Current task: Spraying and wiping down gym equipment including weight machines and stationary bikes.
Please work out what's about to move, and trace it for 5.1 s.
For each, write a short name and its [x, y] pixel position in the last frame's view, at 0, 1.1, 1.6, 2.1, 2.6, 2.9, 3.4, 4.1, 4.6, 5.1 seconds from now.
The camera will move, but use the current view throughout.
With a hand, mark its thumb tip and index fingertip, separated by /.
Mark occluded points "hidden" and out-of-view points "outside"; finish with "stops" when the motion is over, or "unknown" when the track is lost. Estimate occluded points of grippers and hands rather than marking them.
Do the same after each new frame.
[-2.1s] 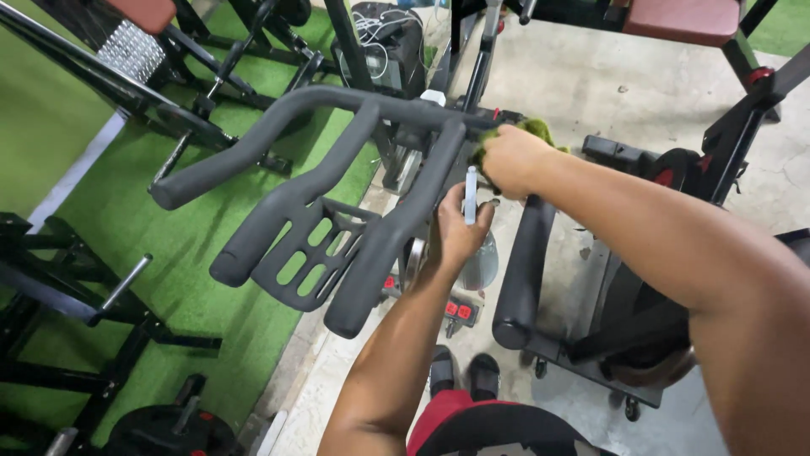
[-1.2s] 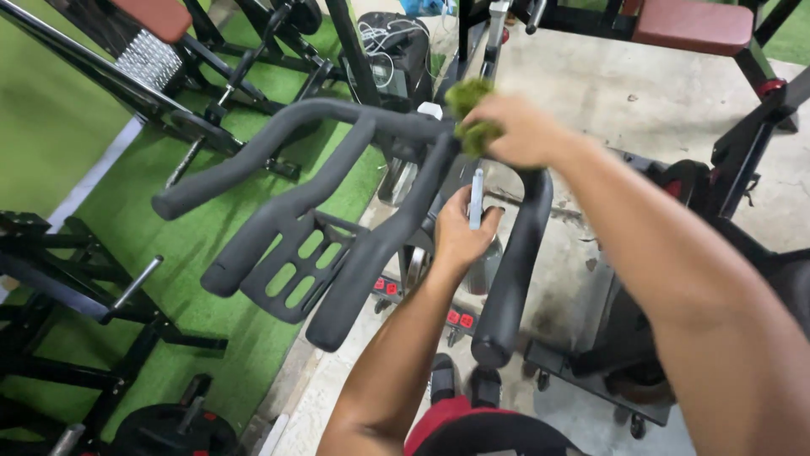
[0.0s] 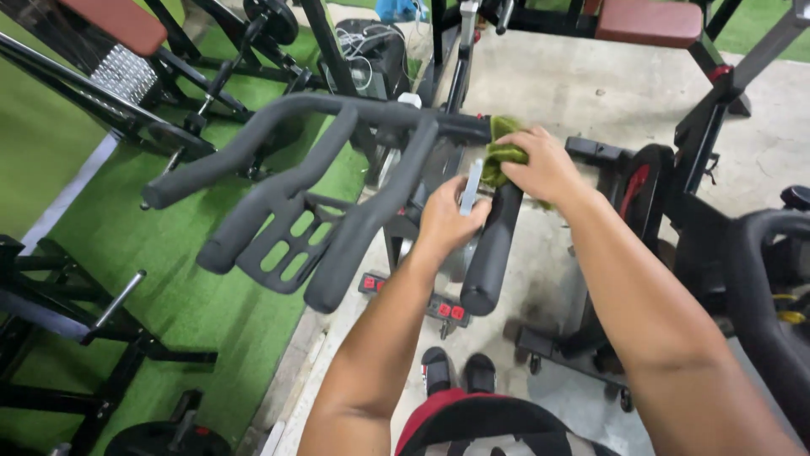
clear spray bottle with grey trigger: [470, 234] [447, 265] [443, 274] [442, 269] [432, 284] [433, 286] [426, 280] [432, 268] [430, 274] [427, 315]
olive green cleaning cloth: [506, 152] [515, 193] [505, 221] [503, 235] [491, 237] [489, 236] [514, 180] [489, 227] [494, 247] [486, 358]
left hand: [485, 203]/[480, 183] [476, 226]/[463, 196] [474, 230]/[467, 205] [467, 228]/[456, 205] [449, 241]/[442, 222] [452, 247]/[439, 228] [443, 236]/[431, 220] [452, 225]/[448, 209] [449, 232]/[454, 218] [453, 274]/[446, 249]
right hand: [511, 164]/[504, 139] [532, 192]/[515, 182] [515, 226]/[500, 218] [525, 253]/[500, 234] [512, 254]/[487, 237] [514, 245]/[491, 229] [524, 200]/[508, 179] [511, 230]/[480, 203] [507, 248]/[474, 236] [521, 372]/[489, 366]

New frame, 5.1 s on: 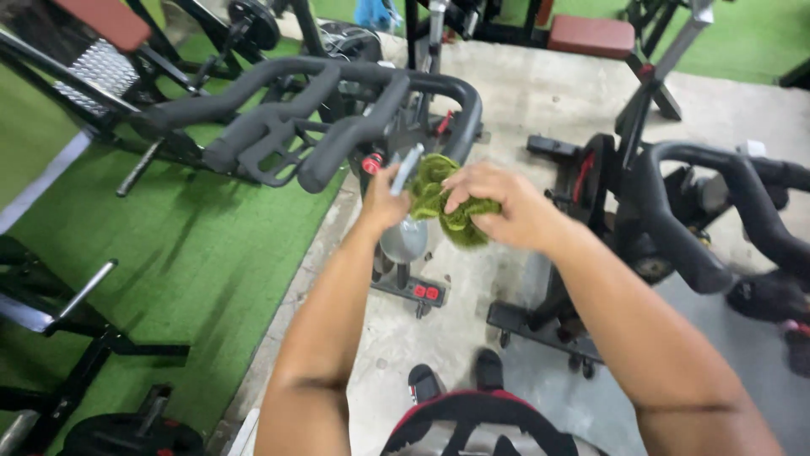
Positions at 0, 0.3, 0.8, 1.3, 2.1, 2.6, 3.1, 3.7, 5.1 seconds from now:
clear spray bottle with grey trigger: [404, 225] [403, 243] [447, 279] [468, 262] [459, 255] [467, 270] [438, 276] [438, 276] [429, 265]
olive green cleaning cloth: [449, 200] [414, 178] [481, 195] [471, 165] [467, 160] [478, 183] [447, 184] [483, 194] [426, 178]
left hand: [425, 186]/[420, 168] [414, 206]/[409, 197] [453, 242]/[444, 222] [475, 226]/[465, 212] [466, 222]/[455, 205] [472, 237]/[463, 213] [436, 246]/[426, 222] [433, 243]/[422, 217] [429, 231]/[419, 210]
right hand: [477, 212]/[452, 204] [430, 204]/[418, 194] [496, 217]/[486, 205] [481, 178]/[471, 151] [472, 180]/[461, 147] [478, 181]/[474, 142] [471, 155]/[445, 146] [504, 162]/[467, 153] [440, 185]/[429, 164]

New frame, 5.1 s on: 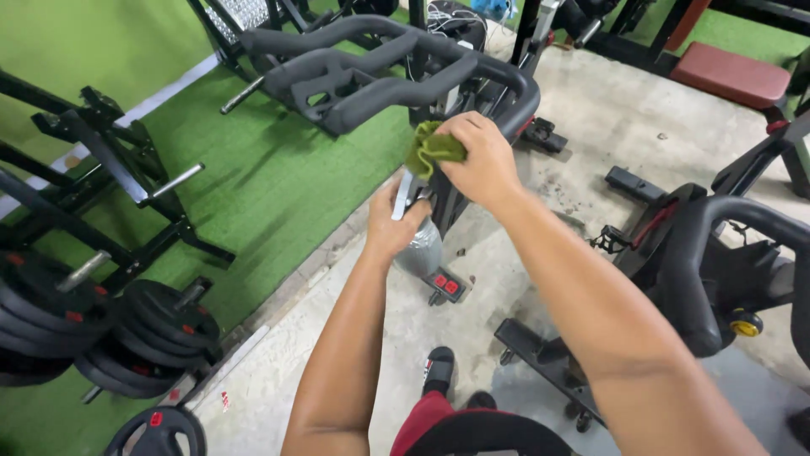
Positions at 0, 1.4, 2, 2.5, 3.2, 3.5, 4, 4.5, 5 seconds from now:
clear spray bottle with grey trigger: [416, 236] [439, 184] [497, 240] [567, 311] [589, 338] [580, 312] [590, 285] [592, 300] [609, 384]
olive green cleaning cloth: [433, 149] [528, 99] [602, 141] [676, 313] [684, 328] [786, 280] [651, 250] [685, 221] [689, 261]
left hand: [426, 204]/[425, 183] [464, 159]/[466, 141] [517, 221]/[532, 199] [602, 295]/[616, 270] [618, 319]/[621, 297] [612, 289]/[626, 264] [620, 268]/[630, 241] [618, 275]/[609, 245] [624, 349]/[615, 316]
right hand: [445, 161]/[438, 136] [534, 93]/[537, 85] [654, 127]/[635, 115] [661, 298]/[658, 290] [715, 332]/[697, 314] [798, 250]/[783, 214] [699, 264]/[653, 249] [691, 262]/[672, 238] [719, 282]/[693, 247]

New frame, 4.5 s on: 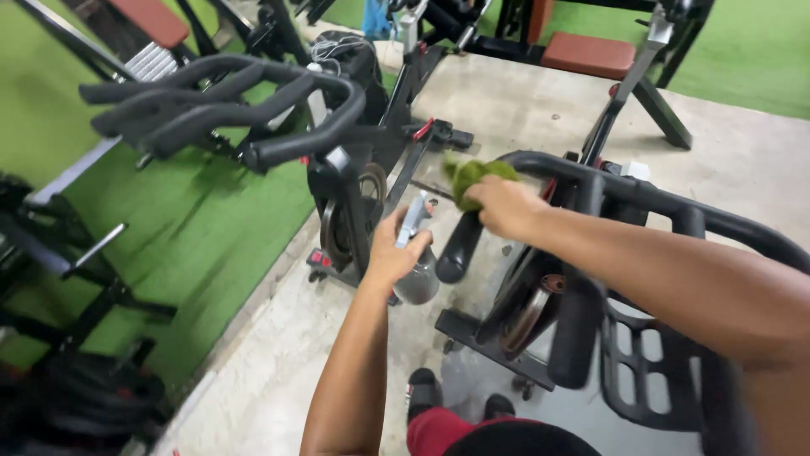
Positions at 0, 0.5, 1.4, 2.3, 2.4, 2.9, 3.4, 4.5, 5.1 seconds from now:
clear spray bottle with grey trigger: [415, 263] [431, 334] outside outside outside outside [602, 453] outside outside
olive green cleaning cloth: [476, 180] [462, 211] [479, 291] [605, 266] [583, 330] [598, 239] [580, 314] [593, 286] [500, 345]
left hand: [428, 236]/[422, 213] [433, 298]/[423, 271] [462, 409]/[446, 375] [576, 447]/[558, 415] [591, 446]/[570, 414] [618, 422]/[574, 394] [602, 379]/[564, 374] outside outside/[624, 453]
right hand: [488, 213]/[473, 196] [485, 223]/[465, 198] [533, 284]/[497, 282] [633, 296]/[593, 234] [621, 344]/[566, 308] [623, 247]/[581, 227] [603, 319]/[561, 304] [627, 285]/[594, 295] [532, 341]/[503, 327]

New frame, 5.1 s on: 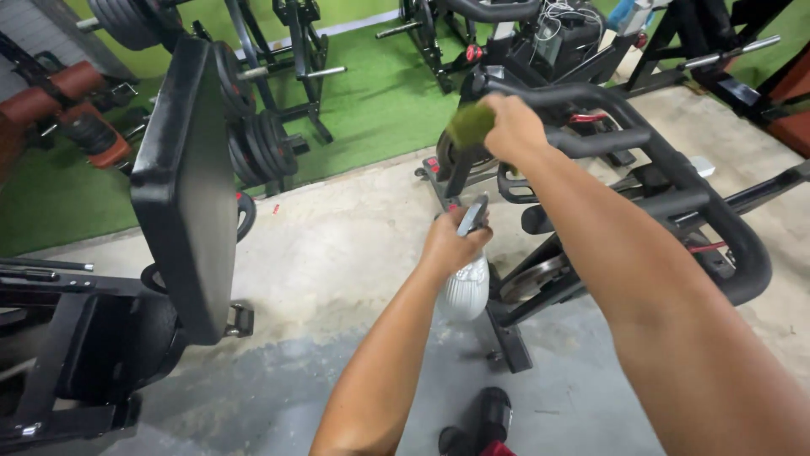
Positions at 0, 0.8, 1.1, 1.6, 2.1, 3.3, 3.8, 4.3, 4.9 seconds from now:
clear spray bottle with grey trigger: [466, 272] [493, 308] [495, 311] [550, 330] [625, 348] [567, 168] [577, 173] stops
olive green cleaning cloth: [471, 124] [533, 213] [523, 221] [637, 217] [572, 226] [626, 160] [640, 121] [705, 133] [761, 81]
left hand: [490, 230]/[486, 220] [512, 259]/[507, 247] [510, 261]/[507, 246] [542, 271]/[535, 261] [575, 281]/[563, 267] [520, 140]/[501, 136] [556, 192]/[519, 202] [689, 125]/[661, 107] [722, 23]/[690, 18]
right hand: [490, 138]/[480, 116] [551, 220]/[531, 186] [535, 246]/[520, 209] [661, 224]/[634, 207] [608, 241]/[578, 228] [627, 170]/[617, 151] [652, 114]/[627, 109] [745, 68]/[687, 80] outside

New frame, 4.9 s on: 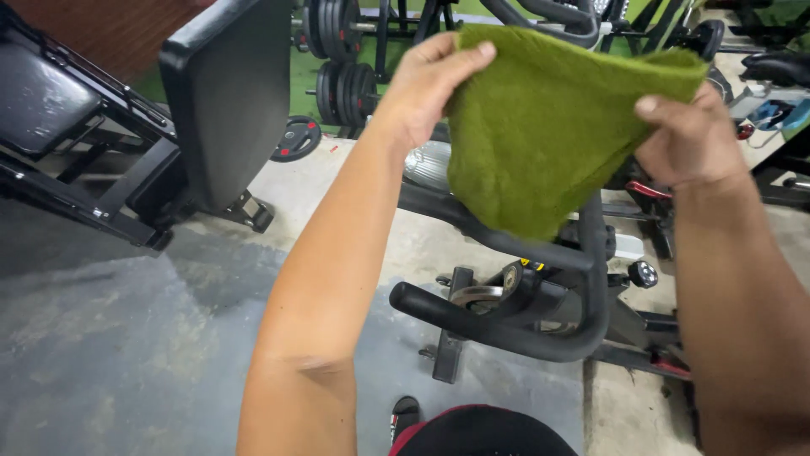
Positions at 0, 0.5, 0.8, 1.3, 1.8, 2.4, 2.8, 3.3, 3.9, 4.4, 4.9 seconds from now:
olive green cleaning cloth: [544, 127] [475, 134] [473, 162] [495, 148] [478, 53] [443, 174] [449, 168] [436, 193] [439, 193] [441, 177] [434, 186]
left hand: [489, 52]/[491, 46] [425, 46]/[430, 58] [489, 77]/[491, 77] [503, 70]/[513, 58] unknown
right hand: [638, 106]/[636, 78] [579, 87]/[594, 78] [526, 83]/[520, 67] [525, 84]/[528, 49] [529, 32]/[529, 16] [474, 159]/[489, 118] [485, 186]/[485, 147] [483, 223]/[481, 205] [443, 236]/[448, 207] [454, 188]/[460, 175] [443, 210]/[457, 189]

